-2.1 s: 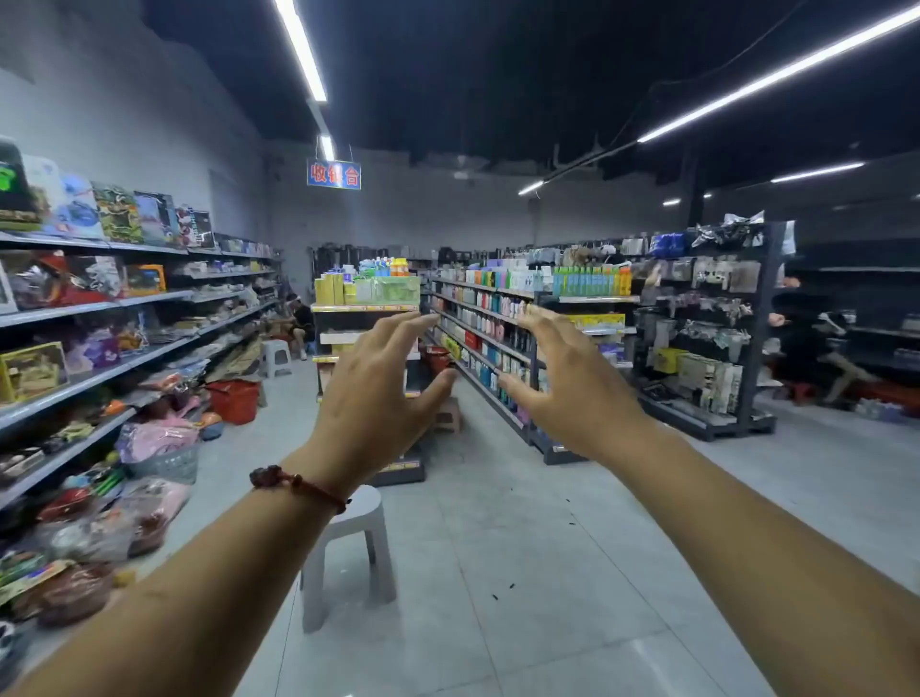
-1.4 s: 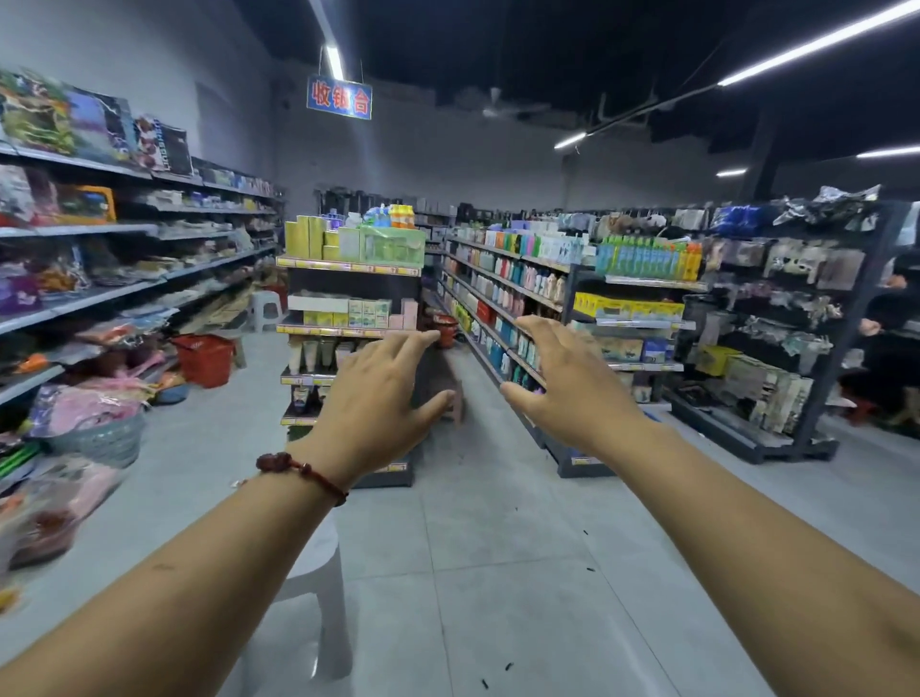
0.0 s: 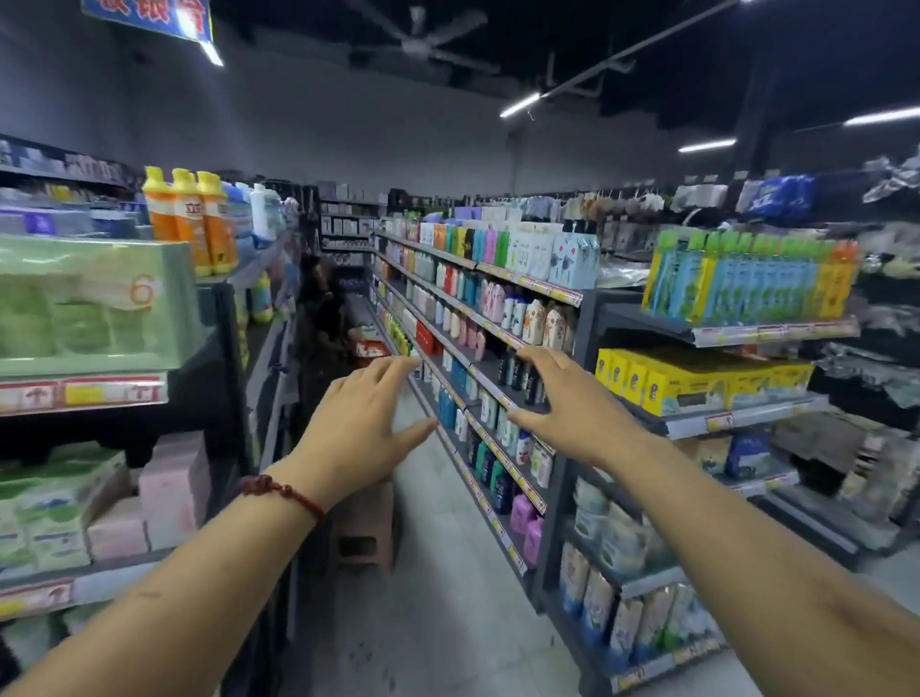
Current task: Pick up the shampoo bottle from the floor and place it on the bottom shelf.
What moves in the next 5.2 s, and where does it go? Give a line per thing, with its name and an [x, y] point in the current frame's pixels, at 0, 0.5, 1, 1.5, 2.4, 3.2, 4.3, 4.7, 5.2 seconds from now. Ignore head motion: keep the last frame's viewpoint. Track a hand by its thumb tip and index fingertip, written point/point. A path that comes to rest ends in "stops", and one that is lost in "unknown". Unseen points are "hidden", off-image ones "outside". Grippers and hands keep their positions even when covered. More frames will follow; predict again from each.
left hand: [438, 415]/[421, 354] [480, 333]/[472, 310] [477, 320]/[472, 303] [465, 314]/[466, 306] [459, 347]/[472, 344] [458, 433]/[466, 427] [465, 436]/[470, 431] stops
right hand: [504, 410]/[517, 347] [505, 333]/[507, 309] [488, 321]/[492, 305] [473, 315]/[479, 306] [468, 351]/[483, 347] [460, 437]/[473, 433] [469, 442]/[480, 442] stops

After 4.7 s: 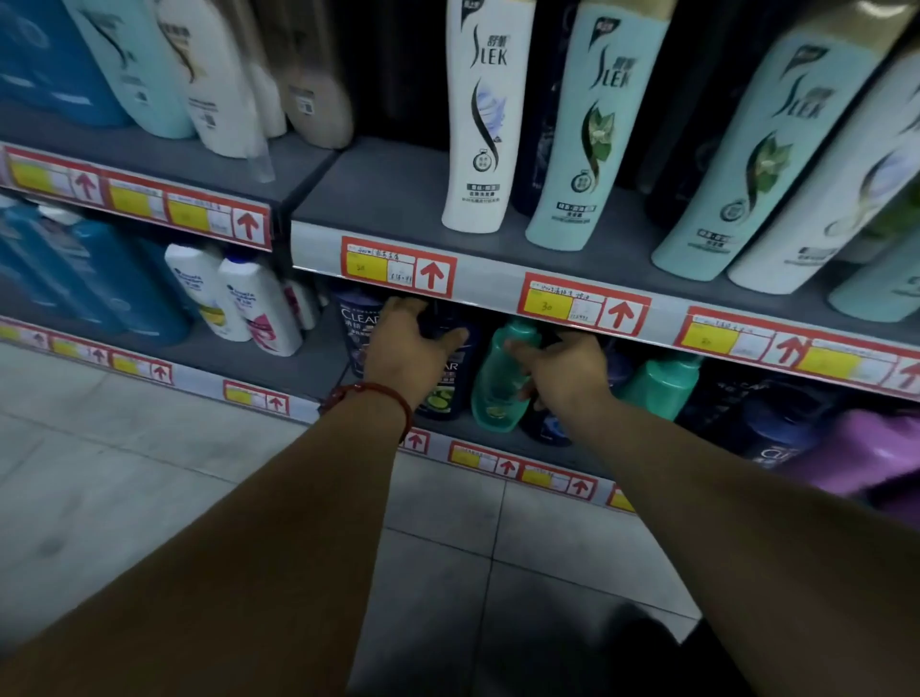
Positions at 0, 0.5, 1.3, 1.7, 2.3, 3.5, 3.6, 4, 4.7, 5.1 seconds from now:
navy CLEAR pump bottle with lime label: [450, 366] [440, 364] [434, 372] [425, 502] [409, 555] [395, 555] stops
green pump shampoo bottle: [503, 377] [508, 383] [523, 424] [508, 499] [476, 559] [487, 553] stops
navy CLEAR pump bottle with red label: [359, 325] [359, 325] [359, 325] [359, 325] [359, 325] [369, 346] [380, 357] [539, 423] [585, 516] [571, 551]
left hand: [463, 327]/[431, 304] [455, 356]/[418, 311] [471, 388]/[429, 329] [451, 523]/[431, 459] [427, 586]/[407, 524] [371, 374]/[351, 332] [376, 380]/[358, 332] [520, 443]/[496, 383] [588, 547]/[550, 492] [545, 565]/[529, 520]
right hand: [505, 340]/[526, 347] [510, 369]/[527, 340] [531, 405]/[539, 373] [508, 488]/[519, 460] [477, 560]/[485, 528] [381, 368]/[403, 341] [386, 383]/[408, 355] [532, 451]/[552, 420] [582, 550]/[582, 526] [584, 575]/[587, 566]

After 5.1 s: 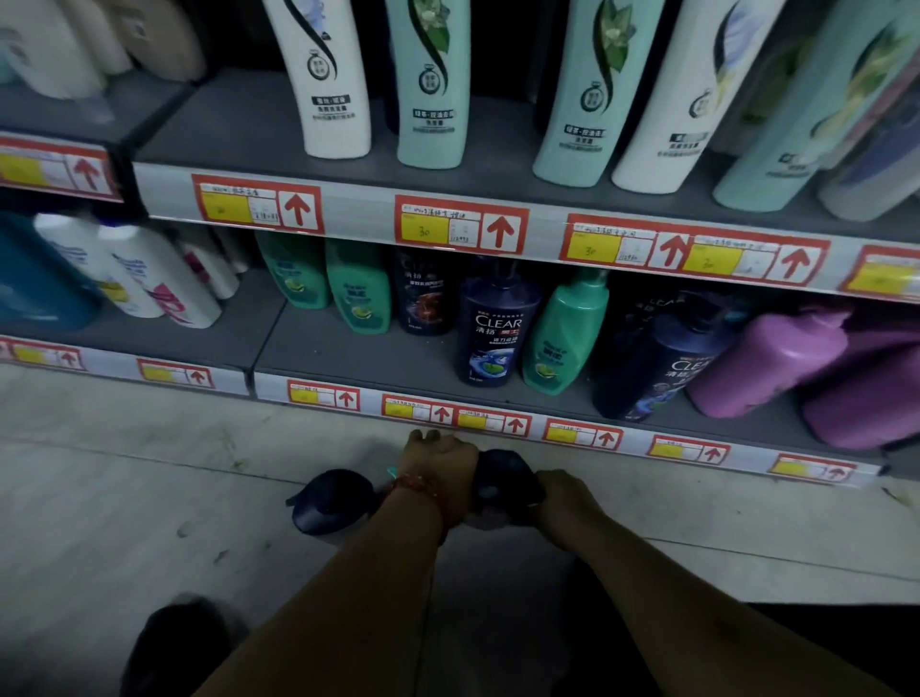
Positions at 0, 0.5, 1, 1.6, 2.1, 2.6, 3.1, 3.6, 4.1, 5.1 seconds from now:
navy CLEAR pump bottle with red label: [502, 486] [481, 497] stops
navy CLEAR pump bottle with blue label: [496, 328] [495, 327] [481, 333] [267, 381] [188, 478] [240, 511] stops
green pump shampoo bottle: [565, 333] [565, 333] [565, 333] [565, 333] [565, 333] [565, 333] [565, 333] [565, 333] [532, 326] [290, 288]
left hand: [479, 503]/[464, 463] [477, 362]/[465, 321] [485, 374]/[458, 318] [281, 422]/[259, 362] [213, 512]/[186, 472] [248, 540]/[231, 496] [206, 490]/[222, 466] [480, 377]/[481, 346] [497, 373]/[499, 319] [282, 352]/[287, 324]
right hand: [521, 508]/[526, 500] [506, 386]/[530, 346] [486, 377]/[500, 328] [285, 417]/[308, 378] [193, 508]/[233, 470] [260, 535]/[285, 489] [353, 418]/[375, 386] [567, 385]/[578, 371] [551, 388]/[541, 353] [314, 363]/[307, 323]

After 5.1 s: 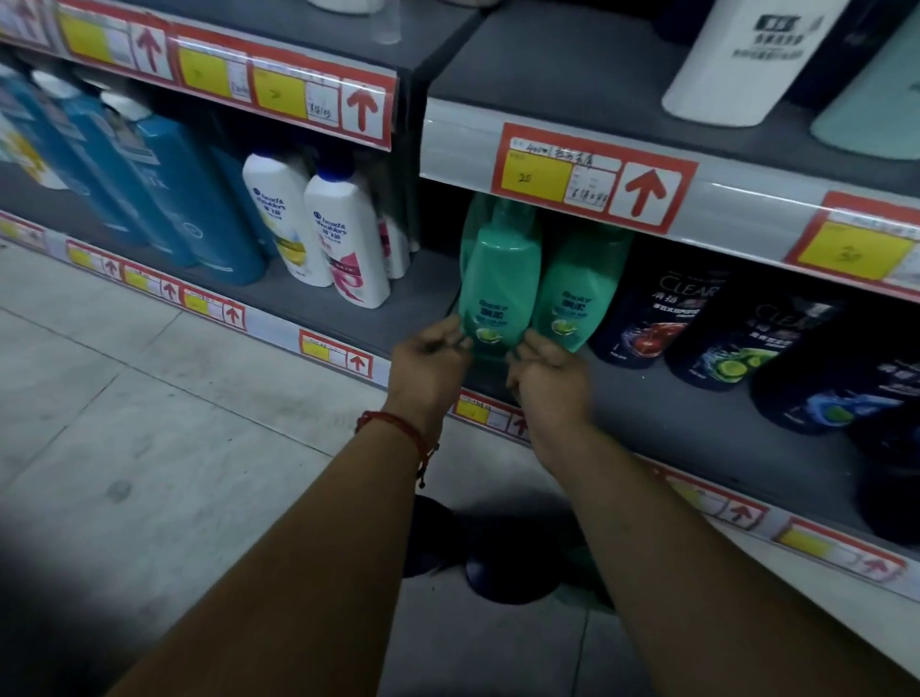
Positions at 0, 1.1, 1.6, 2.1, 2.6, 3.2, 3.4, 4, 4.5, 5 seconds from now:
green pump shampoo bottle: [582, 575] [582, 575] [614, 573] [617, 462] [576, 358] [582, 332] [580, 328] [575, 321] stops
left hand: [469, 358]/[481, 326] [639, 600]/[639, 518] [633, 559]/[642, 527] [646, 406]/[618, 347] [521, 371]/[540, 349] [553, 382]/[541, 339] [550, 390]/[539, 357] [542, 396]/[547, 367] [537, 406]/[527, 339] [619, 512]/[587, 422]
right hand: [506, 380]/[507, 330] [685, 546]/[651, 518] [665, 572]/[638, 522] [605, 495]/[632, 435] [563, 366]/[599, 318] [575, 361]/[613, 310] [572, 398]/[584, 391] [562, 417]/[562, 386] [564, 426]/[561, 370] [686, 510]/[696, 441]

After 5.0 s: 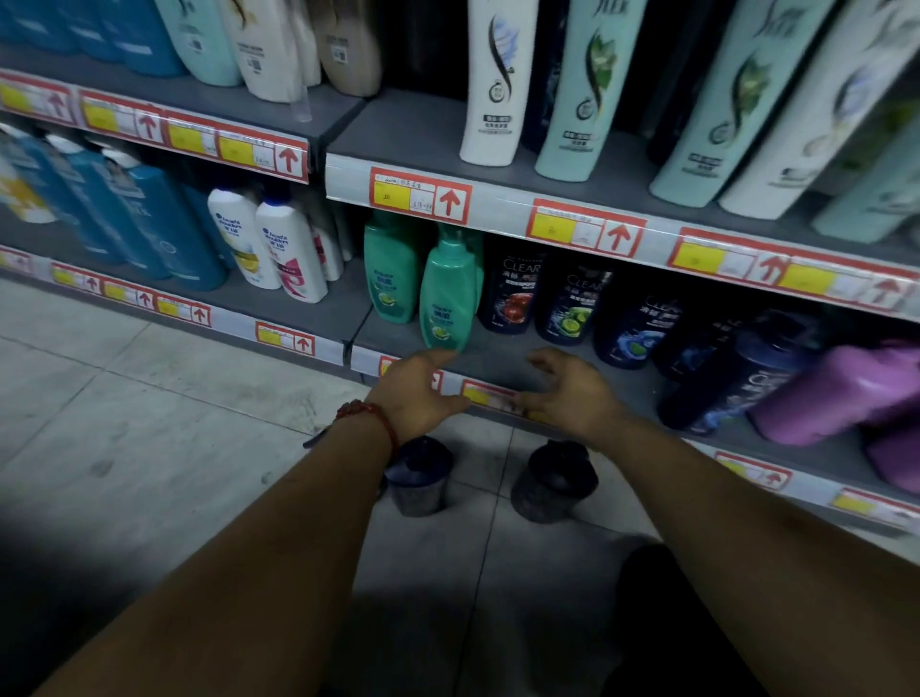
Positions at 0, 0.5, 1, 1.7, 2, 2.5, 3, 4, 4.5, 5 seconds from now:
navy CLEAR pump bottle with red label: [553, 481] [553, 481] [548, 468] [541, 380] [537, 324] [515, 310] stops
left hand: [469, 400]/[453, 353] [528, 486]/[527, 464] [544, 474]/[537, 454] [542, 402]/[527, 368] [537, 349]/[522, 309] [512, 337]/[496, 299] [482, 376]/[493, 357] [373, 475]/[378, 468] [395, 481]/[393, 457] [419, 490]/[408, 449]
right hand: [512, 398]/[524, 359] [600, 505]/[604, 453] [554, 485]/[564, 443] [555, 360]/[554, 348] [530, 341]/[557, 298] [513, 331]/[542, 298] [513, 353]/[518, 330] [420, 489]/[418, 442] [415, 469]/[421, 453] [422, 441]/[427, 428]

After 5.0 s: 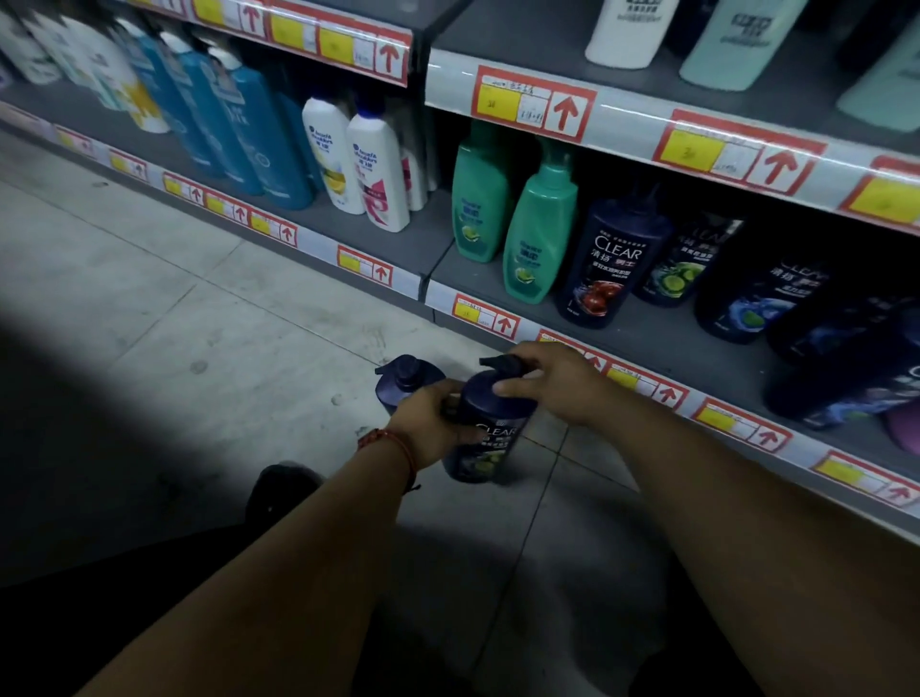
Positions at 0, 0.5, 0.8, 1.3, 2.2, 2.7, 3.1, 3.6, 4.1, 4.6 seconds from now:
navy CLEAR pump bottle with lime label: [489, 423] [568, 364] [679, 347] [719, 291] [693, 284] stops
navy CLEAR pump bottle with blue label: [407, 382] [407, 382] [407, 382] [407, 382] [407, 382] [407, 382] [411, 393] [431, 394] [668, 368] [794, 358]
left hand: [483, 437]/[476, 395] [576, 392]/[564, 362] [678, 369]/[664, 336] [700, 318]/[690, 265] [614, 293]/[574, 285] [468, 319]/[459, 308] [412, 421]/[406, 373] [424, 387]/[420, 367] [667, 358]/[664, 324] [781, 375]/[770, 325]
right hand: [494, 388]/[500, 375] [591, 369]/[590, 346] [680, 371]/[688, 341] [706, 326]/[732, 288] [657, 316]/[690, 303] [551, 348]/[568, 339] [437, 413]/[438, 369] [437, 376]/[439, 354] [696, 351]/[688, 330] [816, 375]/[826, 335]

